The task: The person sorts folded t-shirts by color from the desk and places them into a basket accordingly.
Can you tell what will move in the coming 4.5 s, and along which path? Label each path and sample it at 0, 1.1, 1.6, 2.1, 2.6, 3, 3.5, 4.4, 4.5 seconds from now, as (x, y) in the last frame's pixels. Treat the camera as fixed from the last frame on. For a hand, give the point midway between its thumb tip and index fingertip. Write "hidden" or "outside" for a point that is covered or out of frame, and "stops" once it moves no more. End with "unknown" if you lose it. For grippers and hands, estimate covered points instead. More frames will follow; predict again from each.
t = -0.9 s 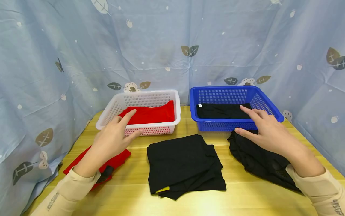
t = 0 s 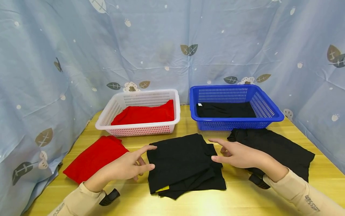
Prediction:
folded black t-shirt with yellow tag: (185, 166) (184, 168) (185, 170) (184, 168) (185, 160) (188, 152) (198, 128) (222, 102) hidden
left hand: (154, 158) (156, 158) (160, 160) (160, 157) (161, 149) (163, 141) (172, 117) (199, 91) unknown
right hand: (209, 149) (198, 154) (198, 158) (199, 156) (202, 149) (207, 141) (218, 120) (242, 90) unknown

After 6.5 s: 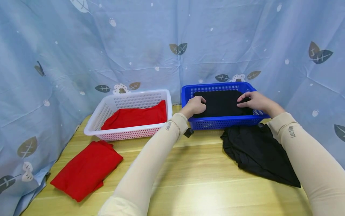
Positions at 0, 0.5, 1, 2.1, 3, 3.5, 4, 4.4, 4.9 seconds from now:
loosely folded black t-shirt: (260, 154) (260, 154) (260, 154) (260, 154) (260, 154) (263, 154) (262, 154) (261, 154) (254, 157)
left hand: (203, 104) (200, 107) (203, 102) (213, 114) (226, 135) (233, 142) (234, 144) (233, 145) (227, 151)
right hand: (237, 104) (238, 105) (240, 104) (260, 110) (282, 134) (287, 146) (280, 152) (279, 154) (271, 157)

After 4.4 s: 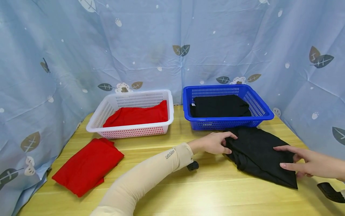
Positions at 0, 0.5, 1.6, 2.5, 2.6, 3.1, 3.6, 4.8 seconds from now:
loosely folded black t-shirt: (261, 155) (254, 158) (224, 162) (211, 164) (209, 164) (206, 164) stops
left hand: (233, 145) (227, 151) (197, 161) (184, 166) (182, 166) (176, 160) (180, 153) (184, 157)
right hand: (278, 156) (270, 158) (240, 157) (226, 158) (225, 159) (224, 157) (221, 156) (216, 159)

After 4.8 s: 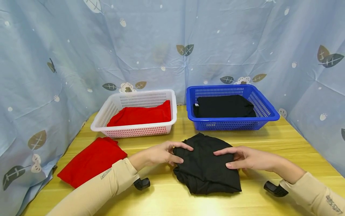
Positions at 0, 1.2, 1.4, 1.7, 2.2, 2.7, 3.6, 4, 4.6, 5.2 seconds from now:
loosely folded black t-shirt: (207, 165) (210, 151) (212, 143) (217, 126) (224, 108) (228, 100) (228, 101) (228, 103) stops
left hand: (187, 157) (187, 142) (188, 134) (193, 119) (203, 100) (210, 93) (209, 98) (207, 102) (206, 102) (206, 104)
right hand: (220, 160) (228, 146) (231, 137) (235, 118) (240, 98) (241, 90) (241, 93) (241, 100) (240, 101) (234, 104)

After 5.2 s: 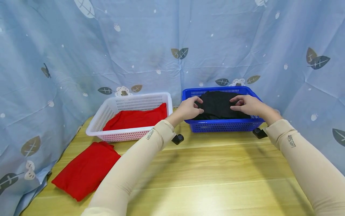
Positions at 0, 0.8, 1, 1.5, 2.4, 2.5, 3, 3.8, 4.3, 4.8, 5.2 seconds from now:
left hand: (202, 106) (175, 118) (165, 120) (138, 128) (104, 140) (100, 141) (81, 151) (63, 174) (66, 179) (68, 178) (73, 177)
right hand: (229, 105) (199, 108) (192, 111) (181, 118) (161, 133) (159, 135) (145, 149) (124, 157) (112, 161) (109, 165) (113, 170)

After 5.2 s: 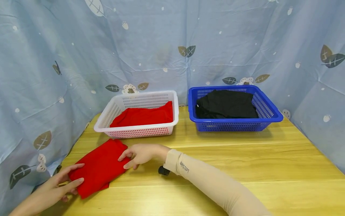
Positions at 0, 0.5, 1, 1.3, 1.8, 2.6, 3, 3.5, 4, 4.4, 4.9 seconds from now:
folded red t-shirt: (100, 168) (112, 170) (123, 170) (132, 169) (135, 167) (138, 168) (139, 168) (142, 171) (143, 175) (141, 175) (141, 171)
left hand: (81, 172) (92, 171) (104, 170) (112, 169) (116, 164) (123, 164) (119, 164) (123, 162) (127, 166) (126, 168) (127, 161)
right hand: (119, 166) (130, 172) (142, 175) (151, 175) (154, 159) (145, 167) (155, 158) (149, 161) (149, 164) (149, 165) (149, 159)

